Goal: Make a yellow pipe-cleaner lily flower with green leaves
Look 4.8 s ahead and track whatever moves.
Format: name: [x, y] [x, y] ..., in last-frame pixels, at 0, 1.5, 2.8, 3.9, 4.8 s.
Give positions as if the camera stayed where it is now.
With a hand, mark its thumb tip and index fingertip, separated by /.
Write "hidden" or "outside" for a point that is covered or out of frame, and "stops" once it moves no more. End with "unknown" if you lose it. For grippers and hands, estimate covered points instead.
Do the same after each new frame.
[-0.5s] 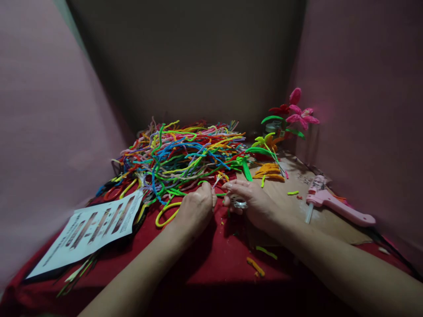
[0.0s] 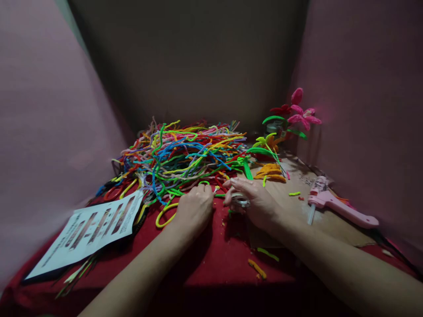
green wire stem with white stamens: [219, 195] [229, 200] [218, 188] [211, 202] [226, 191]
left hand: [210, 194]/[211, 195] [241, 206]/[237, 205] [229, 174]/[227, 176] [229, 181]/[226, 190] [235, 185]/[229, 191]
right hand: [233, 180]/[226, 187] [239, 182]/[235, 177] [226, 168]/[222, 170] [234, 178]/[232, 171] [235, 173]/[235, 175]

